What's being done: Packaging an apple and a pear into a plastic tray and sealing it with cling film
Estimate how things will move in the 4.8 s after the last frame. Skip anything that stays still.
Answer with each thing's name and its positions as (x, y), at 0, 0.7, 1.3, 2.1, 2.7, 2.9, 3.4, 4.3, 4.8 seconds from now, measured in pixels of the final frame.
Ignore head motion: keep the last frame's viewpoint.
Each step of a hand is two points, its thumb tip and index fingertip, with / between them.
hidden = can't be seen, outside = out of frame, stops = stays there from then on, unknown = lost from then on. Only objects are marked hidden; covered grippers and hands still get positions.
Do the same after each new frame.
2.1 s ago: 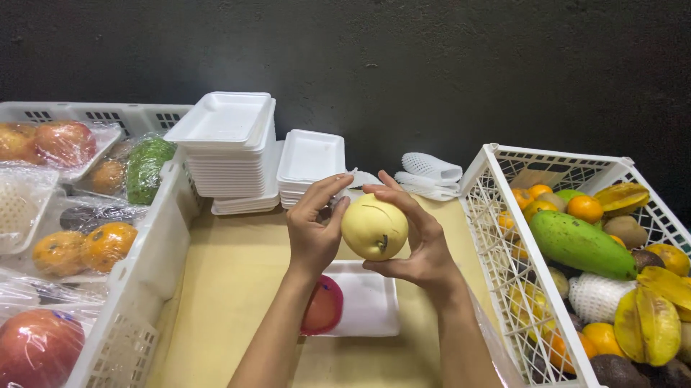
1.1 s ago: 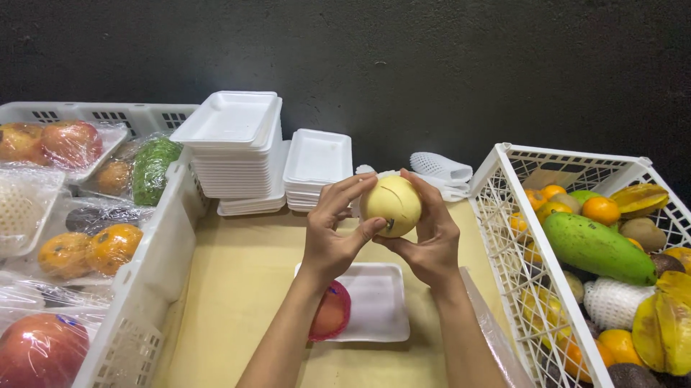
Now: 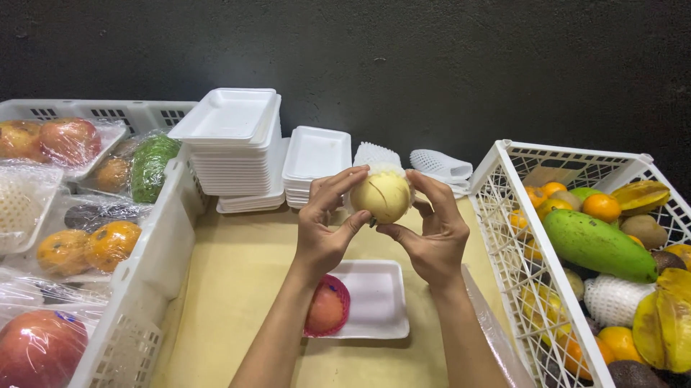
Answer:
yellow pear: (382, 197) (388, 192) (387, 188) (388, 182) (395, 177) (395, 176) (392, 174) (397, 238) (395, 293)
white foam net sleeve: (378, 160) (387, 173) (388, 175) (388, 177) (393, 178) (393, 178) (391, 180) (397, 236) (395, 290)
left hand: (373, 213)/(363, 172) (377, 208)/(369, 179) (379, 205)/(357, 167) (377, 207)/(353, 168) (384, 208)/(361, 171) (384, 209)/(360, 171) (381, 210)/(359, 179) (383, 271)/(383, 219) (344, 353)/(331, 269)
right hand: (373, 226)/(416, 173) (377, 223)/(419, 172) (381, 220)/(417, 179) (385, 214)/(420, 177) (391, 211)/(425, 178) (393, 211)/(426, 183) (395, 212)/(425, 189) (407, 243)/(429, 224) (388, 298)/(406, 260)

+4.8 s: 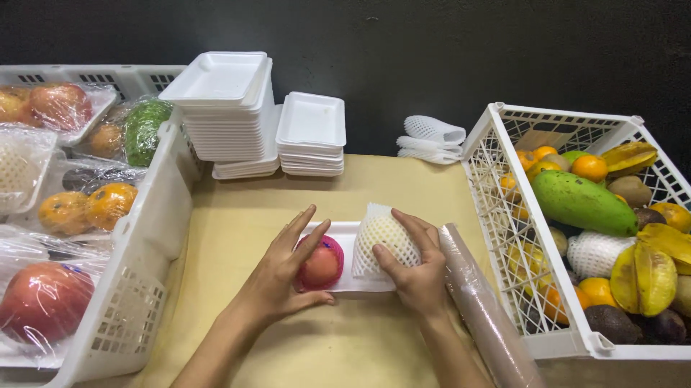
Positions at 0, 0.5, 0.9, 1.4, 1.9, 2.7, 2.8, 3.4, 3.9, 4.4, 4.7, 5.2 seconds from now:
yellow pear: (384, 244) (368, 250) stops
white foam net sleeve: (384, 240) (369, 248) stops
red apple in pink foam net: (318, 262) (315, 257) (319, 251) (318, 251) (318, 251) (310, 220) stops
roll of cling film: (486, 308) (486, 308) (486, 308) (486, 308) (470, 297) (425, 176) (421, 165) (390, 139) (390, 134) (394, 136) (397, 135) (376, 144)
left hand: (337, 299)/(323, 220) (328, 278)/(312, 227) (328, 280)/(320, 218) (335, 273)/(330, 215) (335, 274)/(323, 207) (419, 185)/(400, 130) (423, 181)/(396, 122) (381, 136)/(372, 112) (375, 121)/(370, 116) (364, 121)/(367, 128) (353, 125)/(358, 133) (336, 106)/(316, 94)
right hand: (378, 248)/(395, 213) (356, 264)/(366, 226) (348, 263)/(367, 218) (395, 267)/(415, 211) (460, 284)/(463, 242) (432, 147)/(459, 103) (431, 136)/(452, 96) (411, 131)/(427, 89) (406, 133)/(424, 90) (405, 140)/(433, 93) (399, 141)/(432, 90) (383, 156)/(409, 92)

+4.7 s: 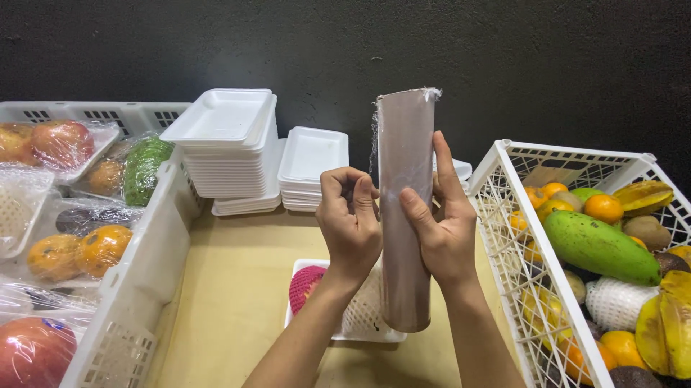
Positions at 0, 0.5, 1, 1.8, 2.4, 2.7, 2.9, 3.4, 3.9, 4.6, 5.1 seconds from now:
roll of cling film: (406, 210) (384, 229) (380, 231) (384, 229) (423, 209) (422, 208) (418, 211) (423, 209) (464, 200) (472, 199) (506, 191)
left hand: (357, 175)/(363, 183) (339, 158)/(319, 144) (330, 151)/(301, 137) (321, 161)/(301, 147) (400, 185)/(390, 170) (390, 185)/(386, 186) (379, 186)/(377, 188) (385, 185)/(381, 187) (436, 221)/(412, 175) (450, 243)/(438, 189) (459, 231)/(452, 218)
right hand: (406, 193)/(440, 139) (389, 211)/(416, 143) (377, 218)/(399, 152) (374, 217)/(394, 153) (424, 195)/(461, 132) (423, 194)/(460, 133) (414, 195)/(451, 135) (419, 197)/(453, 135) (468, 181)/(509, 125) (482, 180)/(520, 122) (531, 169)/(569, 119)

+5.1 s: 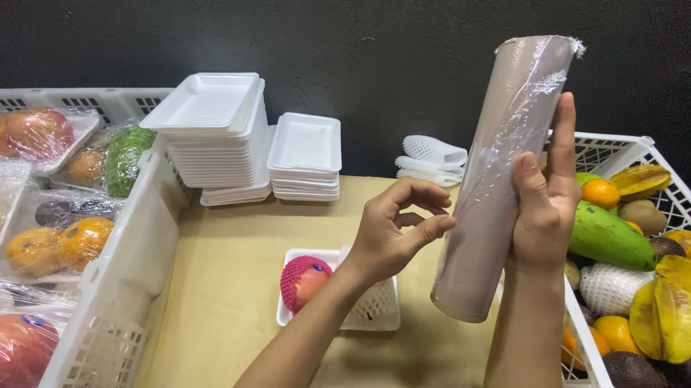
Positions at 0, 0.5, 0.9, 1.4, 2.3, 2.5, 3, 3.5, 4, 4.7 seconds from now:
roll of cling film: (498, 179) (493, 181) (492, 181) (495, 175) (439, 195) (436, 200) (418, 208) (424, 208) (427, 212) (430, 211)
left hand: (451, 221)/(443, 207) (445, 215)/(436, 220) (442, 216)/(432, 224) (438, 207)/(429, 212) (400, 194)/(412, 206) (390, 197)/(408, 201) (372, 170)/(384, 152) (361, 169)/(382, 151) (369, 173)/(381, 130) (356, 166)/(346, 125)
right hand: (525, 155)/(566, 102) (518, 155)/(560, 101) (518, 158)/(558, 101) (509, 156)/(562, 102) (440, 171)/(466, 113) (431, 174)/(459, 116) (412, 191)/(429, 126) (408, 192)/(432, 126) (410, 200)/(429, 131) (414, 196)/(422, 133)

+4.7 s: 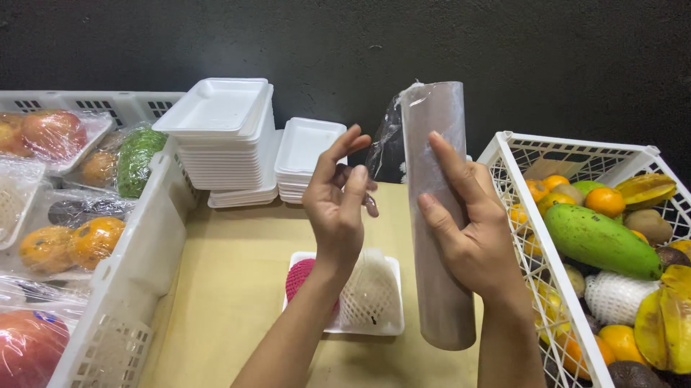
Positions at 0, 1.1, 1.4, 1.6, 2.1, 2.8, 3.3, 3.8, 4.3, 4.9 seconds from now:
roll of cling film: (439, 216) (418, 224) (440, 212) (445, 212) (451, 206) (455, 227) (452, 269) (469, 298) (470, 332) (501, 325)
left hand: (367, 170)/(358, 130) (342, 158)/(328, 134) (393, 184)/(354, 128) (382, 184)/(403, 168) (365, 168)/(373, 134) (295, 167)/(298, 125) (252, 200)/(260, 162) (236, 223)/(245, 190) (218, 238)/(230, 207) (208, 256)/(220, 229)
right hand: (424, 201)/(433, 139) (400, 216)/(425, 139) (429, 199)/(467, 125) (439, 192)/(474, 121) (432, 198)/(487, 117) (448, 229)/(451, 142) (449, 264)/(439, 215) (475, 306)/(468, 232) (473, 339)/(448, 289) (494, 316)/(511, 250)

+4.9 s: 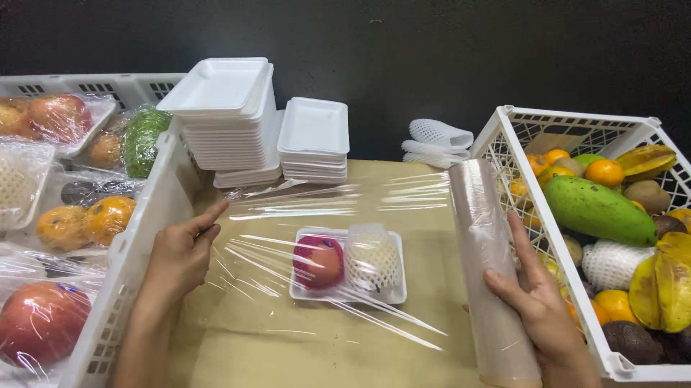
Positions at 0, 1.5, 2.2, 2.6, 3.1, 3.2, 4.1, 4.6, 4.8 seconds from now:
yellow pear: (371, 259) (371, 259) (371, 259) (368, 253) (371, 253) (375, 254) (388, 248) (385, 252) (376, 250)
white foam net sleeve: (371, 258) (371, 258) (371, 258) (367, 253) (371, 253) (375, 254) (388, 247) (386, 251) (376, 248)
red apple in pink foam net: (318, 261) (318, 261) (318, 261) (317, 258) (320, 258) (322, 259) (331, 241) (327, 255) (320, 257)
white foam tray: (347, 273) (347, 273) (347, 273) (343, 270) (346, 269) (349, 269) (359, 252) (358, 260) (351, 264)
roll of cling film: (491, 274) (487, 282) (460, 281) stops
left hand: (214, 229)/(225, 203) (235, 255)/(249, 228) (320, 254)/(285, 211) (316, 259)/(280, 229) (320, 259)/(283, 226) (324, 261)/(281, 224) (345, 254)/(299, 196) (343, 261)/(323, 210) (326, 254)/(314, 220)
right hand: (488, 276)/(506, 215) (477, 273)/(476, 238) (388, 265)/(423, 218) (375, 261)/(410, 226) (383, 265)/(412, 233) (386, 265)/(414, 234) (412, 260)/(430, 232) (400, 263)/(424, 225) (427, 258)/(451, 213)

